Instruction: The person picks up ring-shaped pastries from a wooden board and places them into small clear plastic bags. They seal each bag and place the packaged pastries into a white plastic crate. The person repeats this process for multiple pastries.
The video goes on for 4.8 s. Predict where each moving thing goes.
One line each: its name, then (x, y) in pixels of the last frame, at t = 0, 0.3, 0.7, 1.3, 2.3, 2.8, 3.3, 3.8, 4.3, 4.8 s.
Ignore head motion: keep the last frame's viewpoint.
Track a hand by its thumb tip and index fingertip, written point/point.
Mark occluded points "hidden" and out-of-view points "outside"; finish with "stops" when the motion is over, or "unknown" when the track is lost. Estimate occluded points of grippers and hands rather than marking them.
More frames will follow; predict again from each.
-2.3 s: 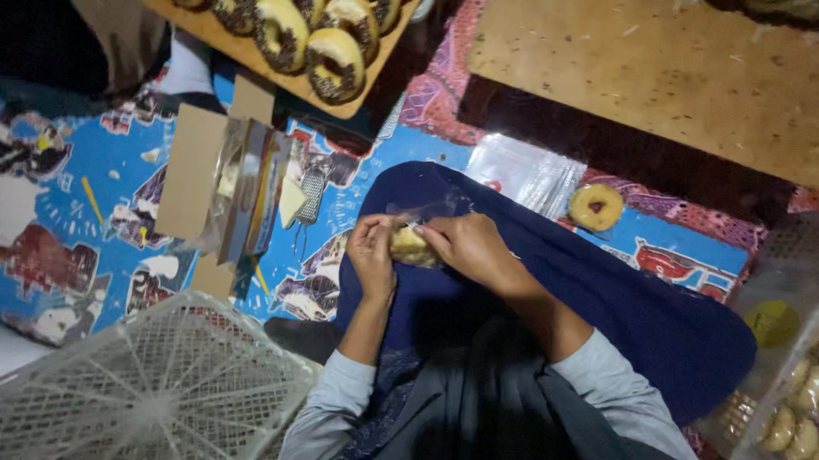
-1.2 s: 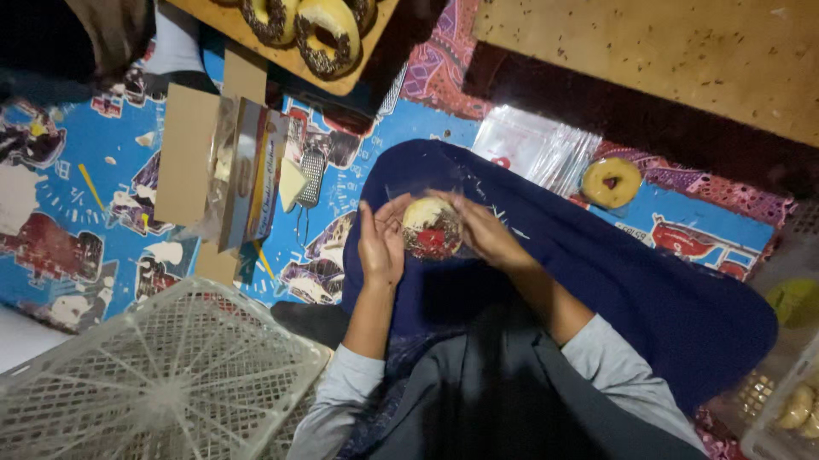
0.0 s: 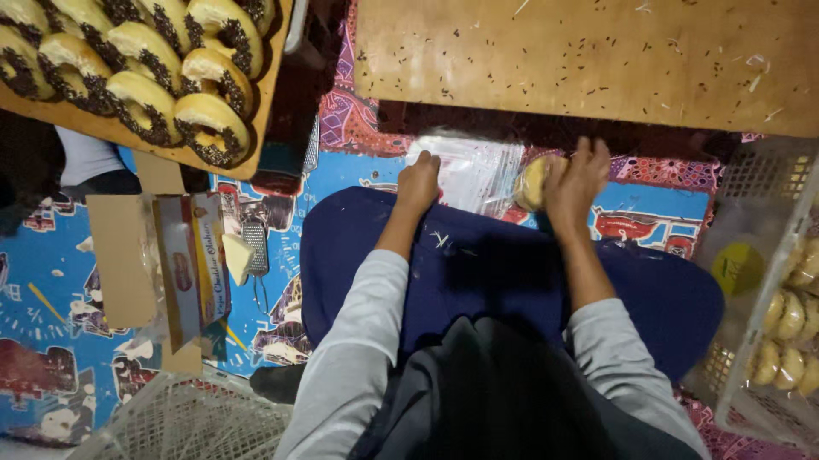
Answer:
ring pastry with chocolate sprinkles: hidden hidden hidden outside (468, 90) (365, 240) (338, 300) (364, 266) (334, 256) (435, 239)
clear plastic bag with red logo: (448, 172) (437, 177) (456, 170) (466, 69) (459, 111) (369, 233) (349, 284) (368, 257) (337, 251) (434, 237)
left hand: (432, 177)/(434, 167) (449, 172)/(436, 146) (453, 152)/(451, 144) (420, 34)/(421, 30) (502, 156)/(423, 110) (381, 263)/(379, 249) (330, 274)/(337, 263) (329, 286)/(306, 263) (308, 275)/(319, 288) (409, 256)/(408, 261)
right hand: (551, 159)/(581, 139) (454, 164)/(453, 155) (477, 171)/(478, 143) outside (465, 124)/(502, 61) (389, 257)/(382, 216) (330, 293)/(307, 273) (384, 268)/(385, 238) (371, 239)/(381, 247) (462, 220)/(457, 212)

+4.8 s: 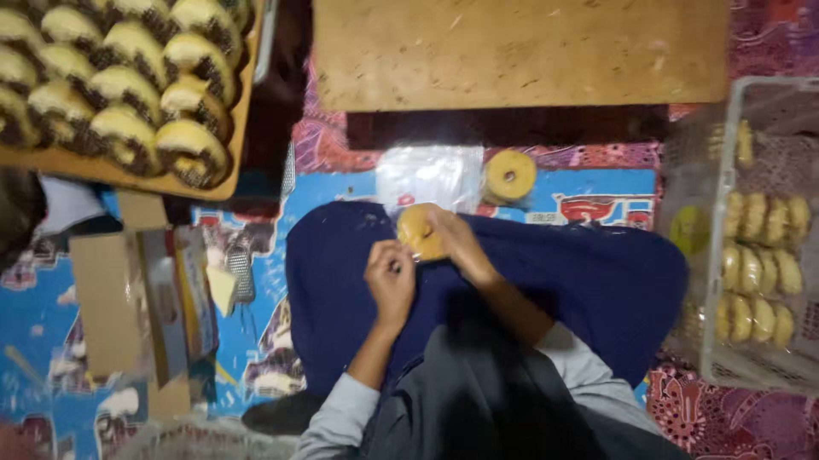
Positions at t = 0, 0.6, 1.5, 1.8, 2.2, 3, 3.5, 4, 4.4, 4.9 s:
bagged ring pastry: hidden (528, 187) (698, 189) (738, 179) (800, 165) stops
bagged ring pastry: (509, 174) (525, 184) (705, 183) (752, 175) outside stops
ring pastry with chocolate sprinkles: (422, 231) (531, 177) (715, 177) outside outside stops
ring pastry with chocolate sprinkles: outside outside outside outside outside outside outside outside outside (501, 45)
clear plastic bag with red logo: (422, 231) (533, 176) (716, 176) outside outside stops
clear plastic bag with red logo: hidden hidden hidden hidden (429, 178) (455, 175) (483, 118) (503, 58) (471, 27) (473, 45)
left hand: (400, 248)/(399, 252) (517, 178)/(490, 180) (602, 183)/(588, 160) (442, 176)/(441, 169) (403, 174)/(402, 167) (458, 154)/(453, 126) (507, 149)/(503, 153) (492, 43)/(488, 13) (429, 8)/(439, 4) (414, 33)/outside
right hand: (447, 216)/(443, 211) (553, 165)/(550, 158) (771, 178)/(772, 177) outside (748, 171)/(755, 154) (490, 163)/(488, 155) (521, 139)/(520, 97) (496, 97)/(488, 63) outside (493, 92)/(528, 22)

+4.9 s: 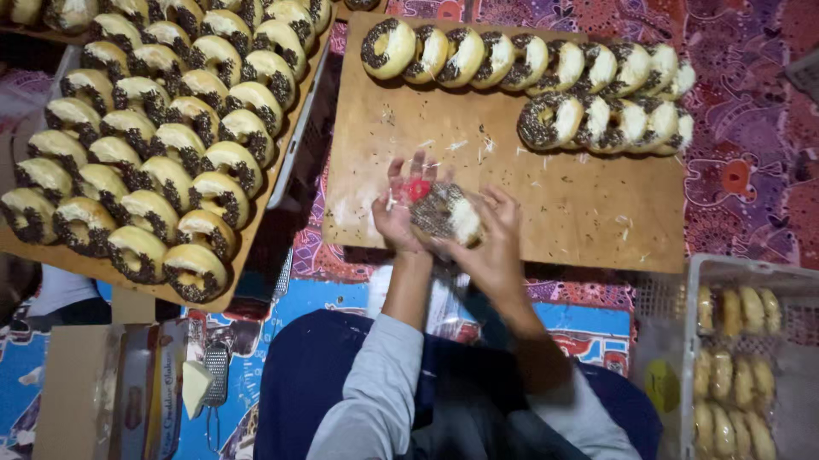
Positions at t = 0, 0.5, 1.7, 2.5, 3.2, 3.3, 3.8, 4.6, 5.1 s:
ring pastry with chocolate sprinkles: (447, 216) (412, 237) (283, 393) (298, 380) (468, 313) stops
clear plastic bag with red logo: (429, 202) (417, 236) (299, 370) (308, 375) (469, 313) stops
clear plastic bag with red logo: hidden hidden hidden hidden (407, 286) (407, 286) (405, 296) (434, 259) (444, 282)
left hand: (377, 192)/(392, 161) (431, 280)/(420, 265) (288, 402)/(279, 383) (282, 389)/(288, 397) (409, 302)/(406, 300) (401, 297)/(397, 291) (407, 295)/(386, 270) (425, 272)/(423, 271) (432, 266)/(438, 258)
right hand: (443, 248)/(470, 198) (419, 261)/(437, 214) (339, 392)/(336, 346) (347, 355)/(359, 362) (426, 286)/(451, 265) (410, 288)/(422, 275) (420, 290)/(420, 285) (461, 267)/(479, 244) (459, 274)/(455, 263)

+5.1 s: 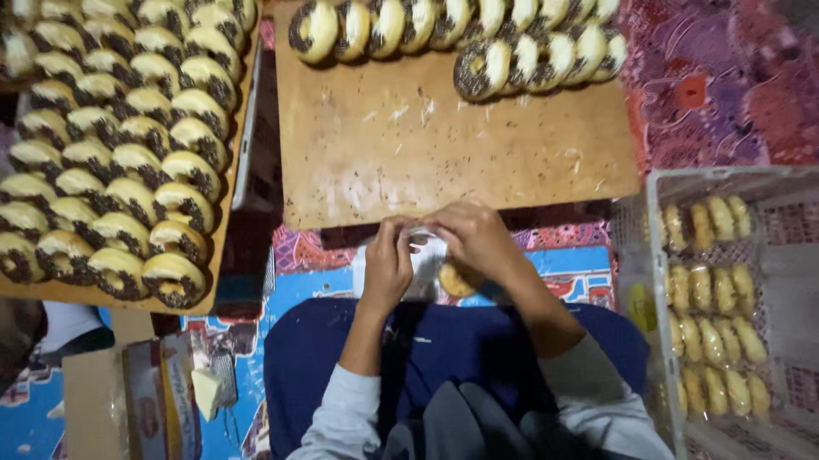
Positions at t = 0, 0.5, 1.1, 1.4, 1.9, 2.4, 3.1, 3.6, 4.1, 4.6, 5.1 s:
ring pastry with chocolate sprinkles: (481, 70) (481, 70) (481, 70) (481, 70) (481, 70) (460, 132) (365, 234) (302, 376) (293, 368) (317, 368) (325, 336)
clear plastic bag with red logo: (420, 243) (429, 236) (465, 212) (443, 189) (415, 154) (378, 149) (366, 248) (302, 361) (295, 359) (317, 368) (326, 336)
left hand: (406, 230)/(410, 221) (418, 226)/(418, 222) (439, 203)/(436, 196) (448, 221)/(438, 198) (393, 140)/(386, 137) (328, 145)/(355, 127) (392, 270)/(364, 245) (275, 356)/(282, 344) (260, 375)/(262, 359) (276, 355)/(287, 350) (302, 359)/(304, 375)
right hand: (432, 232)/(425, 221) (451, 228)/(448, 216) (474, 237)/(469, 215) (455, 214)/(464, 188) (460, 136)/(460, 131) (450, 164)/(481, 105) (381, 254)/(378, 202) (284, 373)/(290, 362) (344, 328)/(341, 309) (315, 329)/(313, 330) (357, 323)/(364, 325)

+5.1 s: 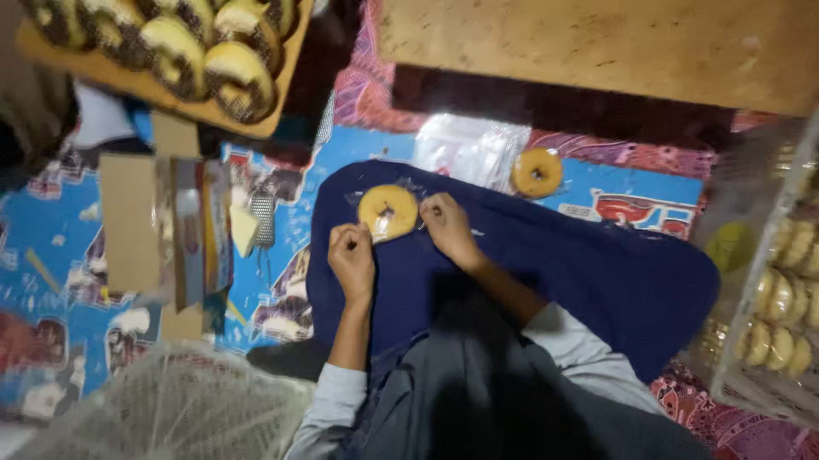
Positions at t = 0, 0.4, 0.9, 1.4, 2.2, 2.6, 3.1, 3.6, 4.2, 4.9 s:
ring pastry with chocolate sprinkles: (537, 172) (537, 172) (533, 181) (762, 195) hidden hidden hidden hidden hidden hidden
ring pastry with chocolate sprinkles: (388, 211) (544, 171) (541, 172) (782, 188) hidden hidden hidden hidden hidden hidden
ring pastry with chocolate sprinkles: outside outside outside outside outside outside outside outside outside (432, 22)
clear plastic bag with red logo: (537, 172) (537, 172) (534, 180) (762, 195) hidden hidden hidden hidden hidden hidden
clear plastic bag with red logo: (388, 211) (543, 171) (538, 173) (774, 190) hidden hidden hidden hidden hidden hidden
clear plastic bag with red logo: hidden hidden hidden hidden (485, 141) (476, 143) (477, 137) (425, 59) (355, 14) (427, 44)
left hand: (364, 226)/(363, 243) (508, 162)/(501, 171) (534, 169)/(529, 159) (479, 160)/(475, 142) (467, 154)/(468, 152) (468, 138)/(446, 102) (431, 116)/(429, 105) (393, 54)/(384, 32) (311, 6)/outside (448, 76)/(389, 55)
right hand: (421, 206)/(427, 211) (551, 163)/(558, 158) (595, 149)/(587, 153) (764, 199)/(781, 178) (583, 136)/(593, 111) (496, 145)/(501, 143) (509, 137)/(512, 119) (432, 101)/(423, 64) outside (427, 68)/outside

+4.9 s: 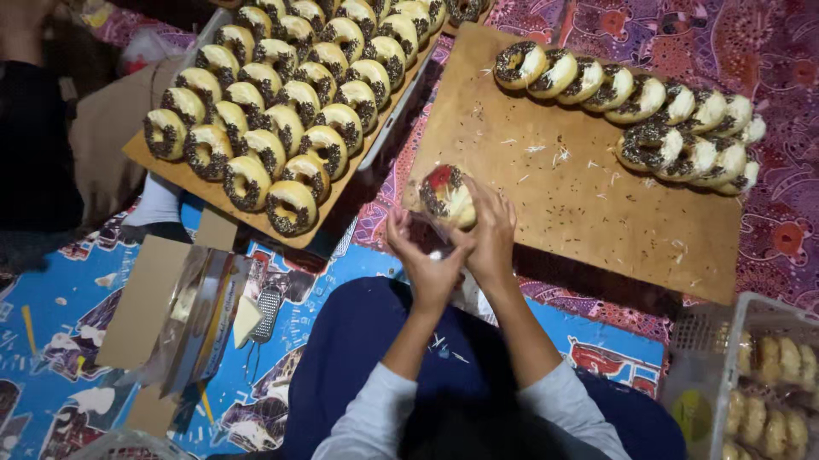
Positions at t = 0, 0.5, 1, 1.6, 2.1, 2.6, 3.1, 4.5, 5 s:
ring pastry with chocolate sprinkles: (448, 197) (384, 299) (357, 355) (373, 351) (369, 335) (548, 294) (567, 299) (567, 299) hidden
clear plastic bag with red logo: (442, 208) (387, 296) (361, 353) (375, 351) (371, 335) (548, 294) (567, 299) (567, 299) hidden
clear plastic bag with red logo: hidden hidden (467, 280) (467, 280) (467, 280) (467, 280) (469, 285) (482, 328) (490, 297)
left hand: (455, 233)/(412, 211) (382, 316)/(380, 305) (354, 330)/(358, 322) (324, 325)/(345, 315) (341, 347)/(341, 360) (467, 294)/(462, 275) (458, 287)/(458, 284) (497, 279)/(489, 266) (493, 269)/(491, 258)
right hand: (439, 224)/(466, 177) (402, 308)/(404, 279) (359, 335)/(347, 315) (390, 329)/(382, 320) (392, 328)/(400, 336) (556, 285)/(559, 287) (488, 289)/(486, 280) (510, 298)/(504, 297) (531, 282)/(531, 276)

